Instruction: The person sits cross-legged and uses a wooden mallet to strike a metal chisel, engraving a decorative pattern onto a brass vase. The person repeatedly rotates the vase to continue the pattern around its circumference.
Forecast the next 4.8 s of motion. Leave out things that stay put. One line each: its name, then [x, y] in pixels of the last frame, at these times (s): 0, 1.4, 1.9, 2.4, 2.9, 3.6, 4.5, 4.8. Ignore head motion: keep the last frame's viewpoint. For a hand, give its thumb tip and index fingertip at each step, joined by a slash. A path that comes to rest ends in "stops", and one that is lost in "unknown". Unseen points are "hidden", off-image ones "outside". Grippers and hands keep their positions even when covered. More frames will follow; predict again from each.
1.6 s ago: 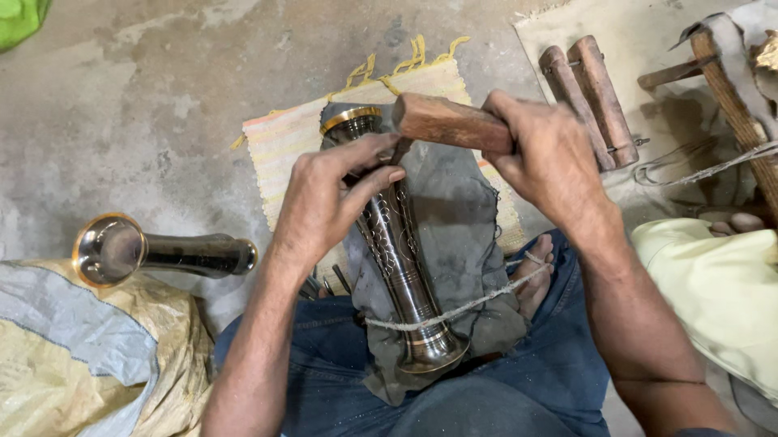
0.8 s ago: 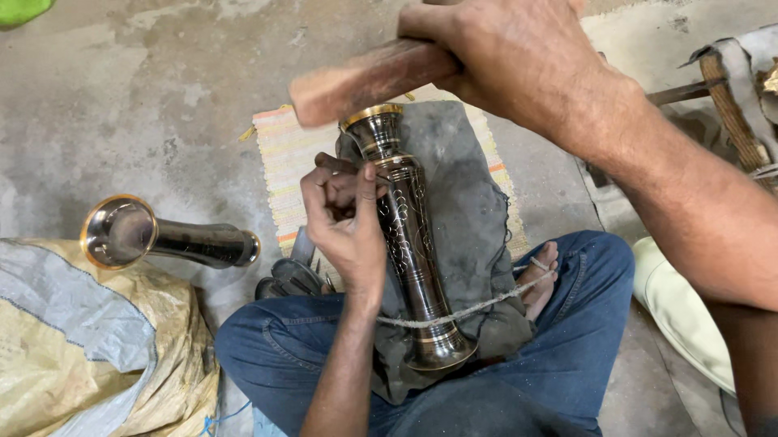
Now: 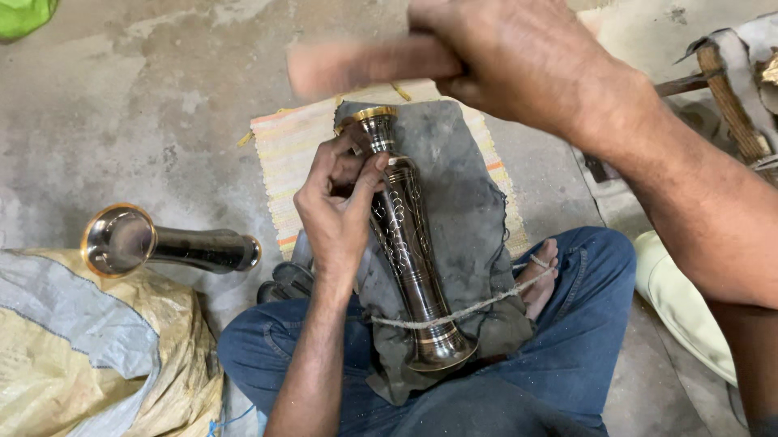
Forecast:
wooden mallet stick: [419, 57] [500, 140] [465, 72] [402, 76] [331, 74] [427, 55] [497, 126] [510, 101]
small metal chisel: [363, 148] [420, 157] [382, 144] [351, 161] [331, 171] [361, 134] [393, 162] [406, 151]
left hand: [381, 161]/[359, 135] [417, 178]/[423, 143] [384, 166]/[373, 135] [366, 170]/[346, 155] [350, 170]/[325, 161] [374, 151]/[362, 125] [401, 182]/[408, 152] [396, 176]/[399, 136]
right hand: [440, 67]/[438, 52] [511, 146]/[524, 123] [483, 106]/[481, 73] [416, 68]/[409, 48] [340, 61]/[340, 45] [450, 76]/[449, 52] [506, 113]/[507, 100] [513, 118]/[513, 98]

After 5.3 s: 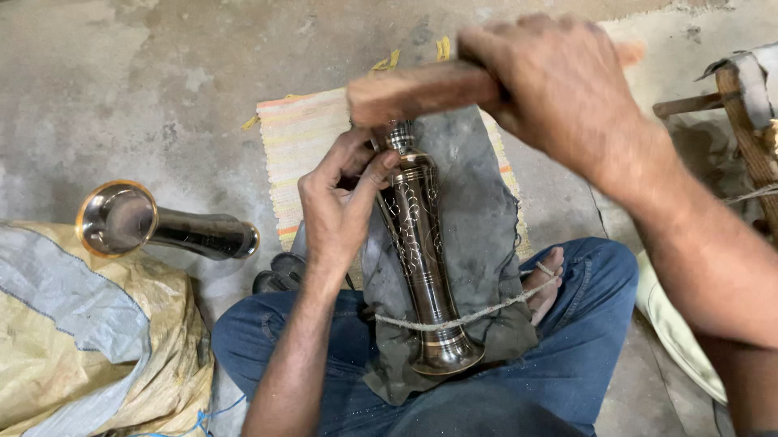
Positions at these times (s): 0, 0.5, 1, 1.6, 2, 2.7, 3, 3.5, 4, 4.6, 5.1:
wooden mallet stick: [474, 81] [365, 74] [355, 83] [423, 20] [434, 62] [355, 87] [411, 135] [475, 122] [466, 55] [524, 74] [532, 161]
small metal chisel: [382, 143] [349, 158] [349, 163] [373, 136] [375, 143] [341, 164] [303, 173] [352, 159] [406, 142] [442, 123] [471, 155]
left hand: [391, 158]/[375, 127] [364, 162]/[343, 145] [361, 163]/[337, 151] [383, 158]/[377, 129] [384, 162]/[374, 131] [354, 164]/[337, 155] [315, 173]/[307, 165] [430, 155]/[402, 127] [426, 152]/[396, 128] [446, 152]/[435, 115] [463, 179]/[469, 138]
right hand: [484, 88]/[485, 60] [392, 52]/[384, 40] [374, 60]/[365, 49] [439, 47]/[444, 17] [441, 64]/[439, 36] [360, 76]/[356, 63] [395, 194]/[411, 89] [451, 154]/[464, 102] [481, 66]/[487, 38] [520, 112]/[526, 75] [517, 172]/[535, 147]

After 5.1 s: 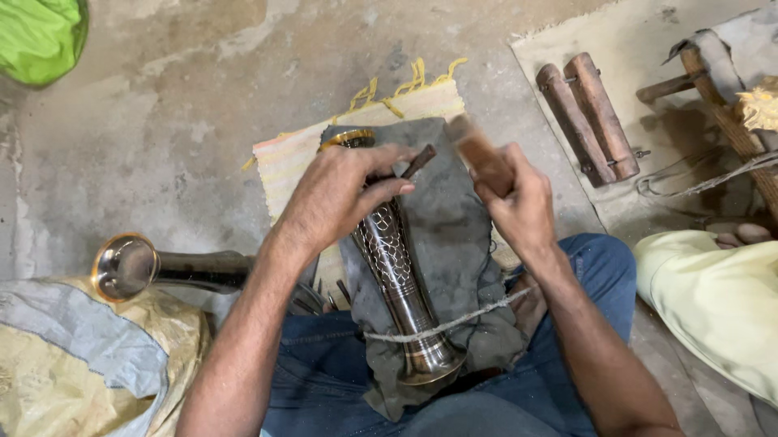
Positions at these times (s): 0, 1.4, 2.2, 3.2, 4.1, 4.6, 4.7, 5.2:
wooden mallet stick: [489, 164] [412, 80] [454, 102] [492, 166] [351, 95] [371, 107] [367, 92] [450, 131]
small metal chisel: [413, 168] [347, 162] [382, 156] [370, 168] [322, 191] [330, 193] [336, 178] [381, 171]
left hand: [408, 191]/[410, 152] [362, 175]/[340, 145] [386, 180]/[371, 143] [371, 192]/[358, 157] [343, 196]/[315, 179] [348, 194]/[321, 176] [354, 189]/[329, 166] [388, 193]/[376, 158]
right hand: [476, 176]/[489, 151] [420, 84]/[417, 62] [455, 137]/[458, 105] [479, 182]/[494, 164] [379, 90]/[366, 82] [383, 97]/[365, 86] [390, 96]/[376, 79] [461, 137]/[468, 112]

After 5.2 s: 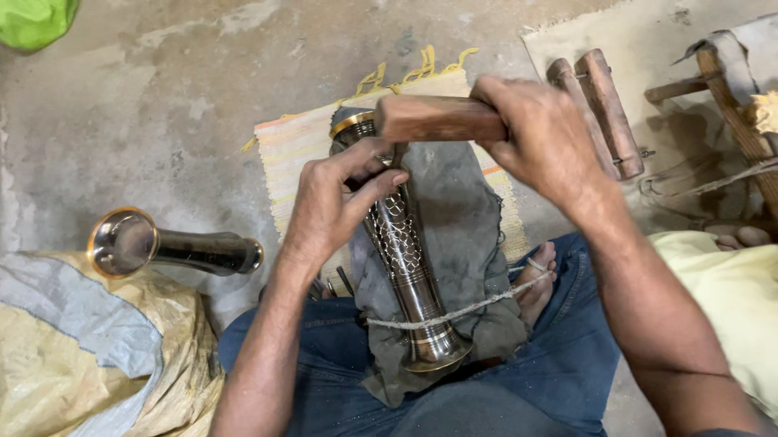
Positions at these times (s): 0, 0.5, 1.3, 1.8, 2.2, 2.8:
wooden mallet stick: [468, 120] [487, 178] [407, 88] [338, 104] [337, 113] [415, 87]
small metal chisel: [396, 158] [421, 179] [340, 172] [333, 192] [331, 202] [353, 175]
left hand: [403, 180]/[391, 144] [411, 202]/[424, 169] [355, 184]/[341, 160] [345, 189]/[323, 183] [344, 198]/[317, 192] [372, 186]/[346, 163]
right hand: [478, 127]/[488, 102] [492, 181]/[510, 166] [426, 105]/[423, 79] [364, 94]/[336, 82] [349, 113]/[325, 100] [420, 79]/[402, 64]

